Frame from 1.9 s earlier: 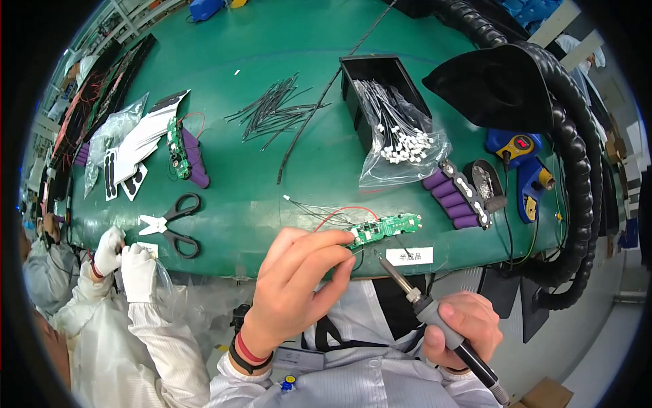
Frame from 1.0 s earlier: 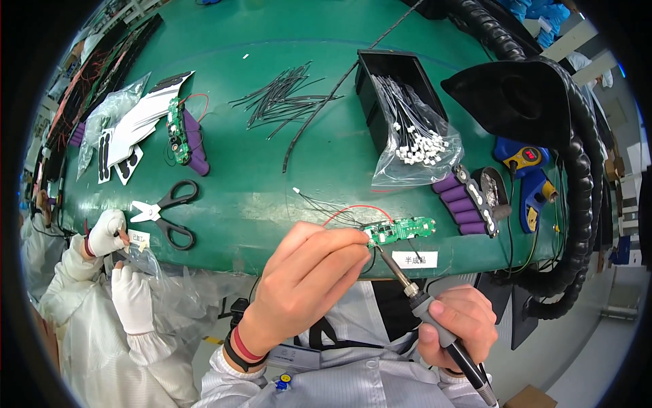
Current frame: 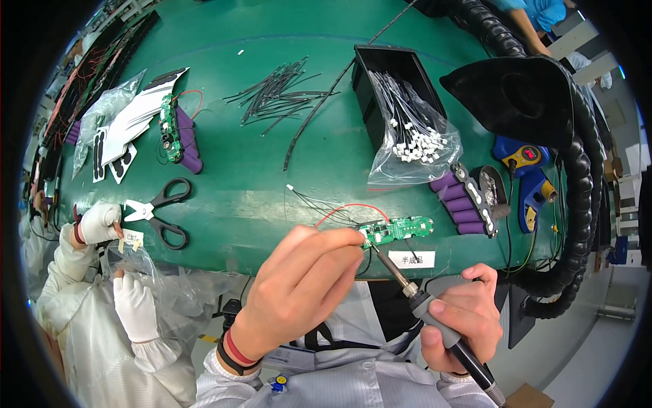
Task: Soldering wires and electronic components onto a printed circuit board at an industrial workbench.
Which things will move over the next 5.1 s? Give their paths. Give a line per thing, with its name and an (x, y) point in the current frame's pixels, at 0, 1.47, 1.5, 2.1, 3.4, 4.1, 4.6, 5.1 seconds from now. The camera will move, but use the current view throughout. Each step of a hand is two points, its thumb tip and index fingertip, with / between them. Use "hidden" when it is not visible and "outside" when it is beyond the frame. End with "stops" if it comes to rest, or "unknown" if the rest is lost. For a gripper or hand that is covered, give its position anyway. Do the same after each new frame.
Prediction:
soldering iron with grey grip: (430, 313) (430, 312) (430, 312) (431, 312) (431, 312) (464, 312) (507, 306) (448, 315)
right hand: (419, 326)/(436, 306) (420, 326)/(435, 306) (420, 326)/(435, 306) (420, 325)/(437, 306) (416, 323)/(432, 306) (455, 331)/(475, 309) (507, 331)/(512, 305) (433, 329)/(450, 312)

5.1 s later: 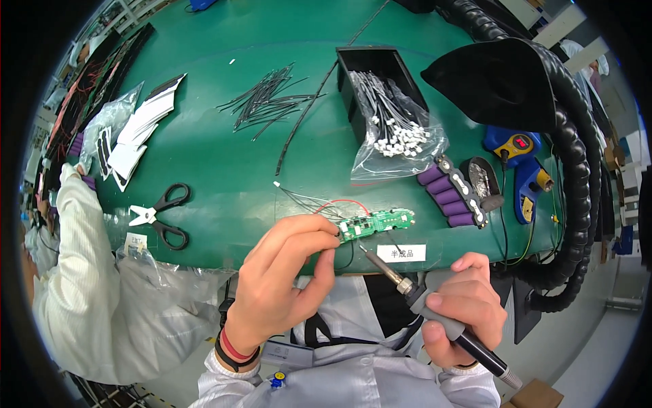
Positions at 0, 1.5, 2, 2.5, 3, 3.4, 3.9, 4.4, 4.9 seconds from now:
soldering iron with grey grip: (430, 306) (396, 287) (397, 290) (405, 289) (577, 253) (542, 257) (591, 246) (572, 203) (572, 203)
thin solder wire: (276, 200) (269, 200) (271, 199) (270, 198) (259, 162) (241, 138) (244, 146) (284, 156) (284, 156)
left hand: (323, 252)/(331, 242) (333, 248)/(339, 240) (332, 248)/(338, 240) (330, 248)/(337, 241) (245, 203)/(245, 198) (249, 159)/(247, 155) (256, 181)/(259, 173) (290, 221)/(294, 186) (314, 263)/(317, 209)
right hand: (415, 320)/(430, 302) (409, 305)/(418, 287) (409, 309)/(414, 291) (414, 311)/(425, 293) (533, 275)/(540, 257) (513, 239)/(516, 227) (564, 234)/(565, 227) (551, 207)/(548, 193) (408, 258)/(433, 215)

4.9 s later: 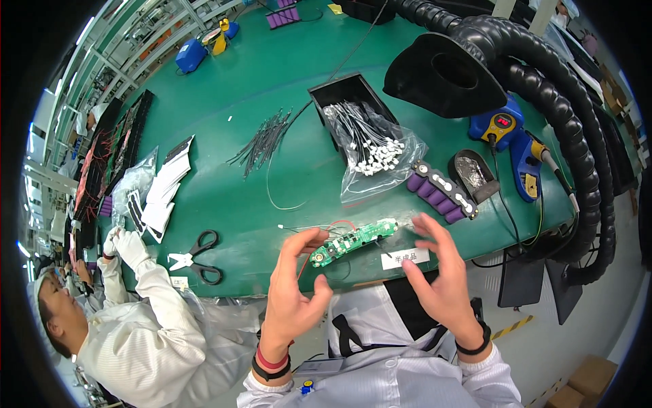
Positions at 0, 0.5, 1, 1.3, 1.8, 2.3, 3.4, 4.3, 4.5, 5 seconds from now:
green circuit board on purple battery pack with wires: (354, 241) (356, 239) (358, 239) (366, 235) (366, 235) (363, 248) (364, 249) (364, 249) (364, 249) (360, 242)
left hand: (326, 277)/(318, 232) (339, 264)/(318, 233) (352, 272)/(325, 247) (363, 282)/(338, 254) (322, 291)/(321, 280) (350, 294)/(352, 279) (336, 299)/(333, 292) (346, 295)/(345, 288) (348, 292)/(347, 281) (348, 240)/(330, 205)
right hand: (412, 261)/(425, 217) (381, 242)/(377, 212) (388, 249)/(402, 209) (363, 289)/(381, 240) (365, 271)/(381, 239) (385, 274)/(386, 233) (358, 299)/(350, 286) (364, 296)/(362, 288) (366, 292)/(363, 285) (379, 270)/(376, 262)

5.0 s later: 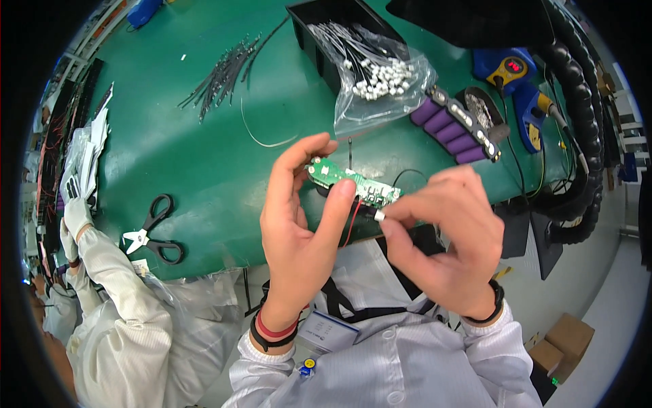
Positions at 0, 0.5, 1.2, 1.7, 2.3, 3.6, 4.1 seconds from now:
green circuit board on purple battery pack with wires: (359, 188) (366, 181) (376, 177) (377, 179) (375, 179) (369, 184) (370, 190)
left hand: (347, 185)/(319, 138) (345, 176)/(318, 129) (352, 173)/(326, 124) (353, 174)/(325, 124) (353, 175)/(324, 121) (394, 225)/(321, 133) (408, 249)/(315, 144)
right hand: (395, 224)/(399, 214) (419, 196)/(422, 188) (413, 199)/(422, 193) (410, 212)/(420, 205) (418, 191)/(427, 187) (420, 181)/(423, 168) (463, 183)/(469, 179)

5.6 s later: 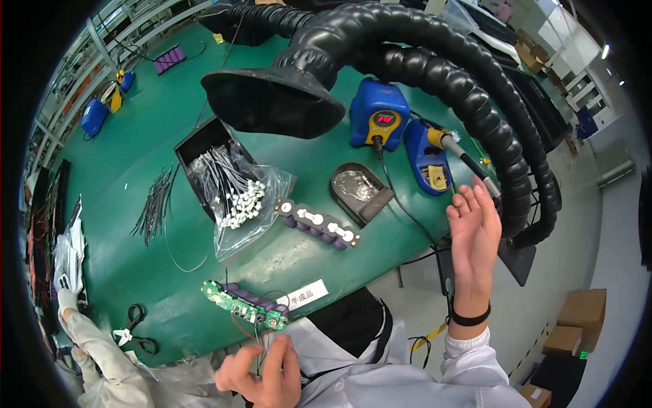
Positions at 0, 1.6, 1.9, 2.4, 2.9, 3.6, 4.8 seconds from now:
soldering iron with grey grip: hidden (309, 353) (292, 343) (282, 338) (283, 340) (278, 340) (274, 338)
green circuit board on purple battery pack with wires: (244, 306) (241, 291) (237, 294) (240, 294) stops
left hand: (278, 343)/(270, 339) (253, 320)/(241, 320) (252, 321)/(237, 319) (253, 322)/(242, 319) stops
right hand: (476, 189)/(473, 174) (310, 383)/(310, 341) (290, 361)/(282, 332) (280, 357)/(277, 326) (281, 360)/(277, 335) (279, 357)/(269, 340) (274, 358)/(270, 333)

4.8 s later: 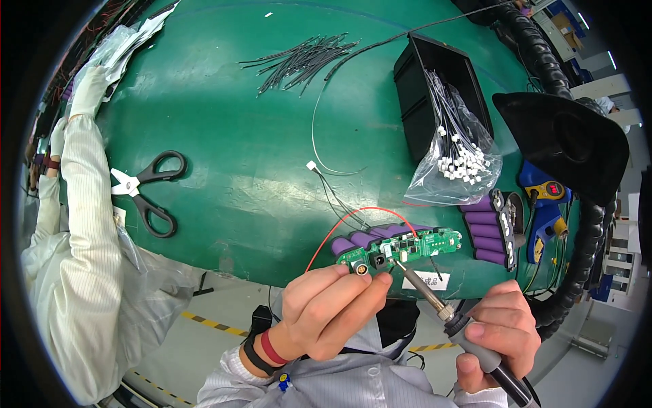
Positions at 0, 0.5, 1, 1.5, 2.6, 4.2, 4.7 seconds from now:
right hand: (441, 354)/(469, 328) (439, 356)/(469, 325) (446, 352)/(472, 322) (446, 352)/(470, 325) (452, 351)/(475, 318) (453, 352)/(479, 315) (454, 352)/(479, 314)

